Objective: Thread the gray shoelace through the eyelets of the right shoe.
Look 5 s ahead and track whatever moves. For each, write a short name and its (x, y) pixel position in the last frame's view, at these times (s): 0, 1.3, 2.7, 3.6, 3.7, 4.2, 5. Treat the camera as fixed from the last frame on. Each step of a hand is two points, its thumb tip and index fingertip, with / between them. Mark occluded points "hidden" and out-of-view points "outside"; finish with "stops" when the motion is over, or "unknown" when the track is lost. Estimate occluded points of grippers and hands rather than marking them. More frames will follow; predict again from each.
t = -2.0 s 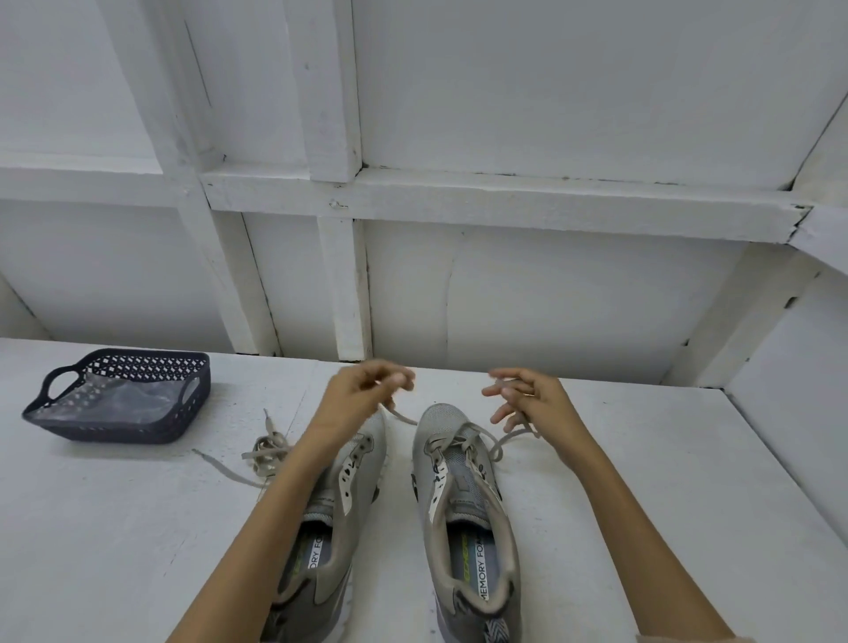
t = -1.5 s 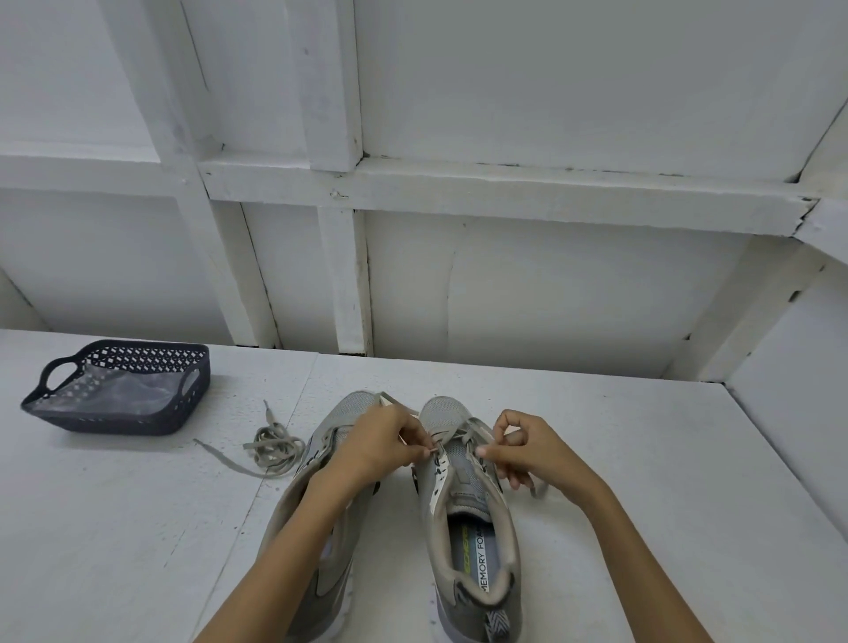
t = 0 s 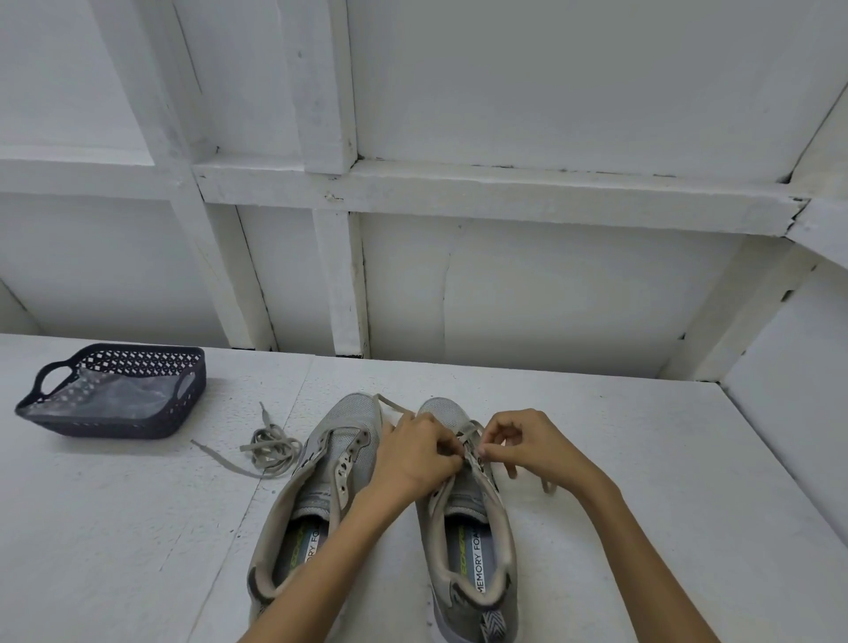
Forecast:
gray shoelace: (468, 436) (466, 437) (441, 441) (467, 436) (467, 436) (449, 375) (473, 441)
left hand: (461, 450)/(465, 446) (470, 456)/(468, 450) (442, 457)/(437, 436) (468, 431)/(460, 443) (473, 436)/(466, 441) (481, 436)/(476, 440) (468, 426)/(483, 430)
right hand: (479, 451)/(483, 451) (480, 452)/(478, 457) (445, 452)/(444, 450) (448, 416)/(447, 412) (449, 415)/(448, 412) (432, 305)/(433, 296) (463, 407)/(477, 424)

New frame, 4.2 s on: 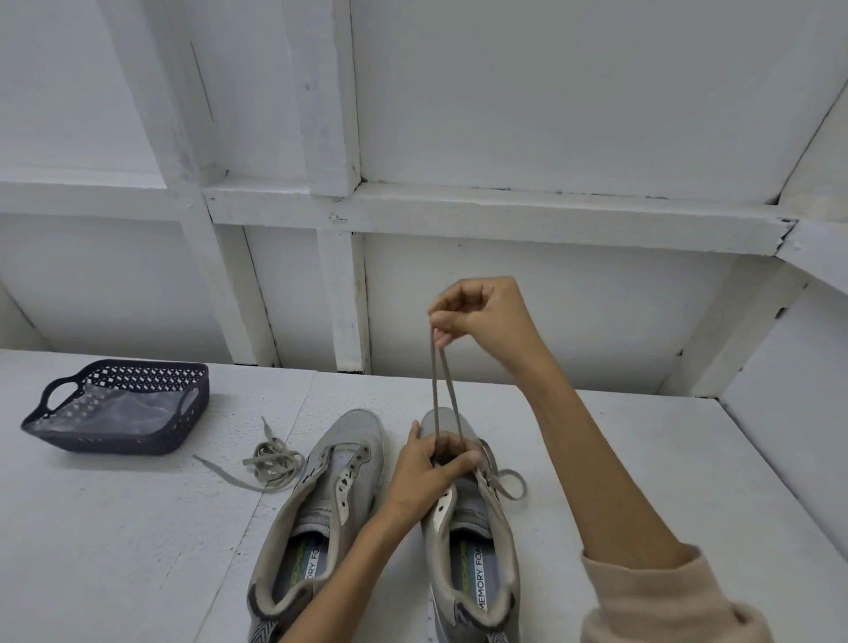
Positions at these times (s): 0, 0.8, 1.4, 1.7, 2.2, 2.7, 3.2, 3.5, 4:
gray shoelace: (449, 391) (474, 457) (470, 461) (468, 455) (457, 430) (458, 425) (438, 411) (442, 421) (442, 427)
left hand: (481, 452)/(476, 456) (468, 442)/(483, 446) (471, 454)/(481, 446) (473, 447)/(482, 456) (453, 413)/(468, 440) (468, 434)/(472, 445) (474, 444)/(463, 424) (472, 455)/(433, 423) (440, 456)/(385, 416)
right hand: (432, 322)/(433, 314) (464, 423)/(477, 440) (423, 404)/(425, 408) (416, 389)/(411, 399) (444, 455)/(447, 423) (462, 400)/(464, 409) (438, 367)/(441, 382) (443, 370)/(445, 383) (452, 370)/(452, 385)

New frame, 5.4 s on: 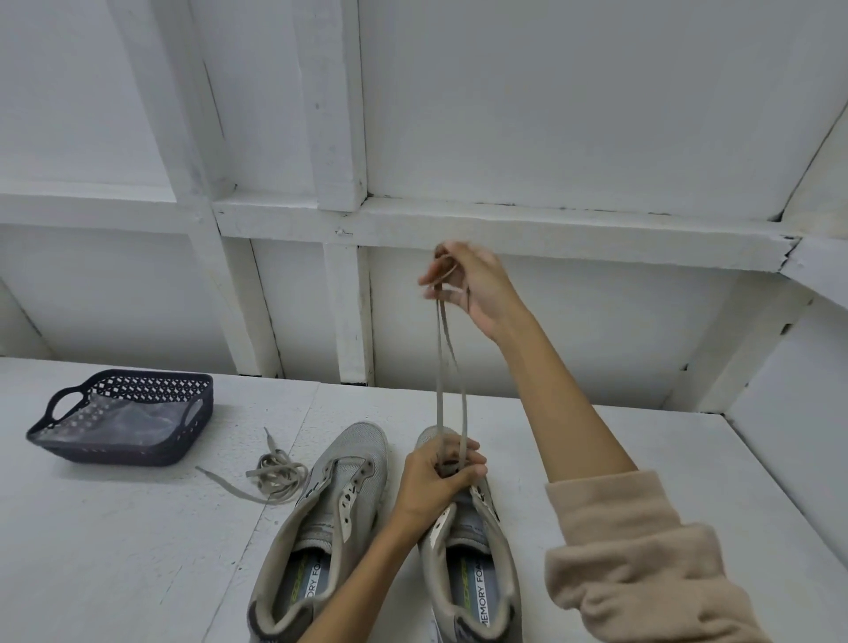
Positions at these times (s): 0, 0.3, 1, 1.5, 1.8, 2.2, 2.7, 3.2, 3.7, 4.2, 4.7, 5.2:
gray shoelace: (448, 371) (458, 434) (452, 425) (456, 417) (451, 419) (457, 421) (455, 463) (443, 434) (449, 432) (461, 459) (458, 466) (462, 467)
left hand: (484, 470)/(478, 455) (475, 456)/(477, 457) (488, 473)/(479, 455) (476, 425)/(468, 432) (458, 411)/(456, 416) (429, 414)/(430, 419) (382, 381)/(375, 363) (352, 372)/(352, 357) (300, 383)/(299, 369) (373, 401)/(384, 390) (425, 490)/(434, 485) (436, 480)/(453, 480)
right hand: (445, 243)/(433, 260) (450, 375)/(479, 404) (437, 387)/(438, 394) (445, 388)/(453, 388) (481, 392)/(485, 362) (544, 394)/(549, 383) (547, 370)/(540, 359) (459, 412)/(454, 418) (502, 453)/(496, 460) (496, 436)/(488, 436) (480, 479)/(479, 484) (484, 483)/(484, 487)

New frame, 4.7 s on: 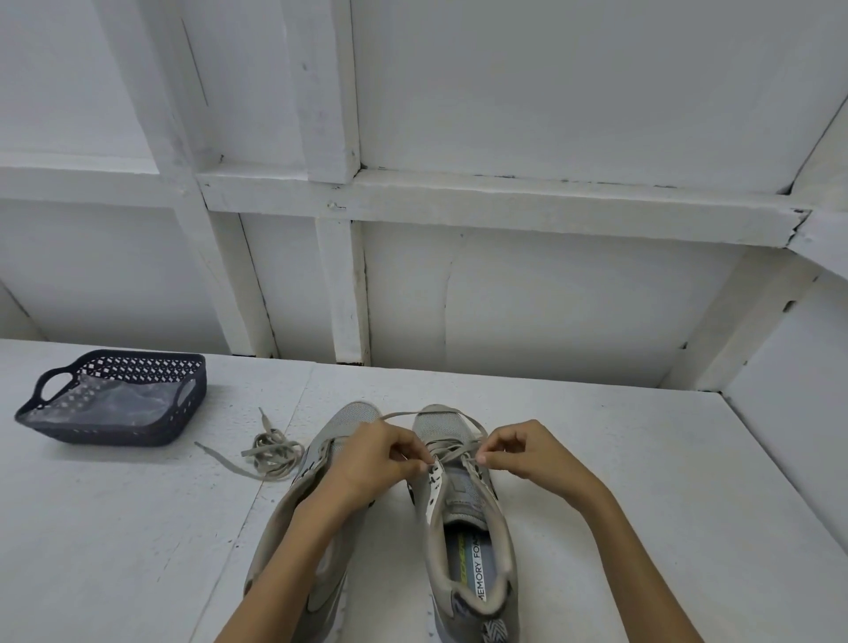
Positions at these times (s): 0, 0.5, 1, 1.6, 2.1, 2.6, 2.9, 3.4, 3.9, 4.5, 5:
gray shoelace: (454, 444) (459, 446) (460, 446) (454, 442) (450, 441) (453, 435) (451, 439) (448, 441) (456, 437) (448, 388) (451, 372)
left hand: (421, 468)/(431, 463) (432, 459)/(449, 458) (430, 465)/(446, 464) (438, 466)/(452, 465) (459, 474)/(450, 457) (434, 458)/(433, 458) (449, 456)/(457, 449) (459, 462)/(442, 435) (493, 464)/(481, 446) (497, 449)/(490, 430) (482, 430)/(489, 442)
right hand: (477, 457)/(476, 462) (481, 461)/(481, 465) (486, 467)/(486, 469) (472, 469)/(468, 470) (472, 463)/(463, 457) (475, 457)/(467, 450) (453, 463)/(453, 459) (456, 454)/(452, 452) (455, 423)/(454, 424) (444, 296)/(442, 297) (444, 272)/(442, 270)

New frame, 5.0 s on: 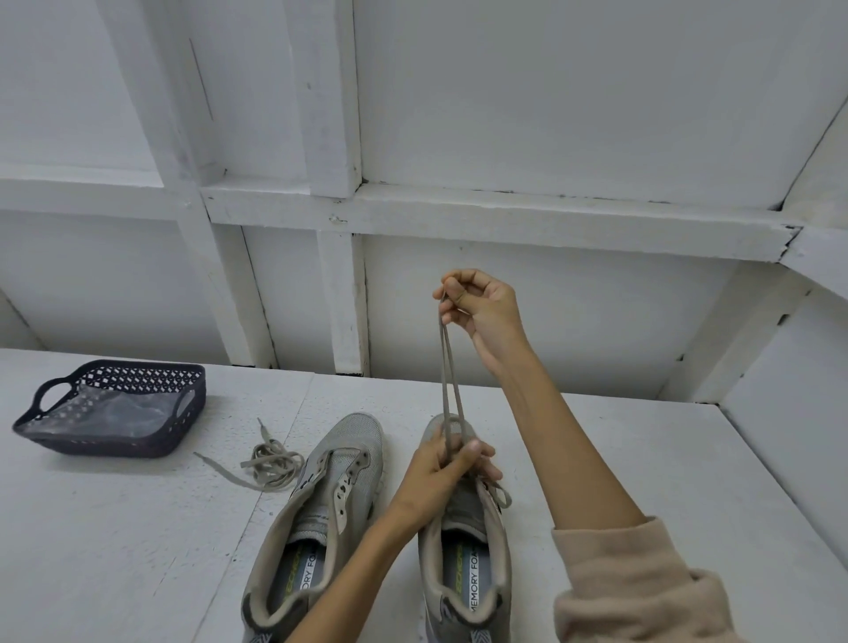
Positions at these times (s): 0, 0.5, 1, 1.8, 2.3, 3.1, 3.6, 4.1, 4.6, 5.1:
gray shoelace: (450, 384) (451, 444) (459, 419) (465, 428) (464, 443) (475, 385) (464, 441) (458, 427) (453, 441) (455, 432)
left hand: (482, 443)/(489, 454) (473, 436)/(490, 454) (487, 452)/(489, 462) (492, 451)/(497, 453) (483, 462)/(484, 466) (485, 461)/(490, 467) (468, 418)/(482, 434) (453, 396)/(462, 401) (457, 378)/(466, 375) (418, 349)/(424, 341)
right hand: (444, 285)/(441, 283) (442, 429)/(475, 460) (451, 378)/(449, 381) (459, 364)/(480, 383) (442, 428)/(448, 433) (448, 320)/(451, 323) (447, 415)/(464, 415) (484, 421)/(488, 417) (435, 405)/(438, 400) (486, 311)/(468, 312)

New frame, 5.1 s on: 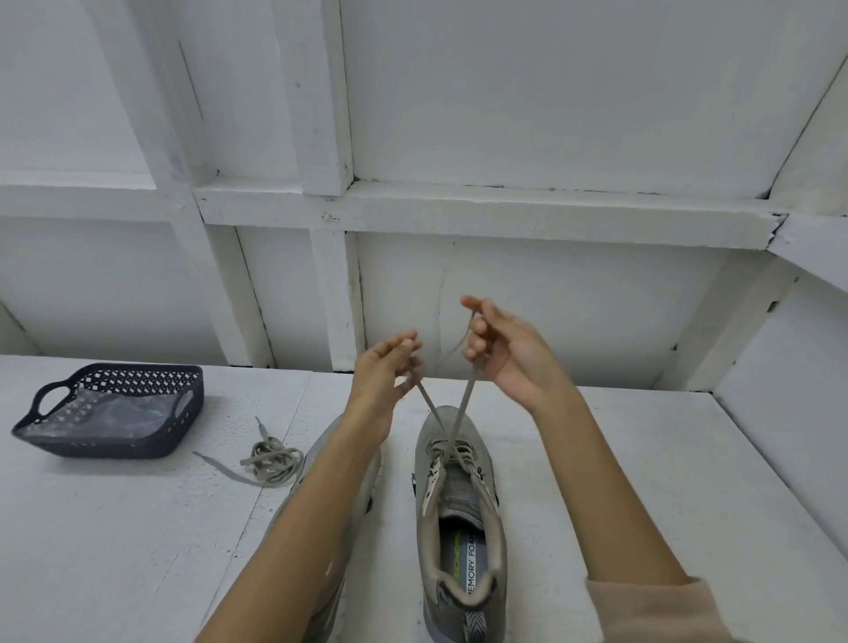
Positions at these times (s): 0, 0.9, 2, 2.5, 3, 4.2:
gray shoelace: (450, 424) (454, 403) (451, 456) (455, 454) stops
left hand: (413, 344)/(419, 336) (359, 245)/(359, 213) (423, 458)/(427, 453) (423, 464)/(429, 464) (432, 461)/(439, 462) (438, 471)/(452, 461)
right hand: (478, 304)/(460, 305) (492, 204)/(479, 188) (478, 457)/(471, 448) (494, 476)/(491, 475) (496, 477)/(487, 482) (483, 467)/(466, 461)

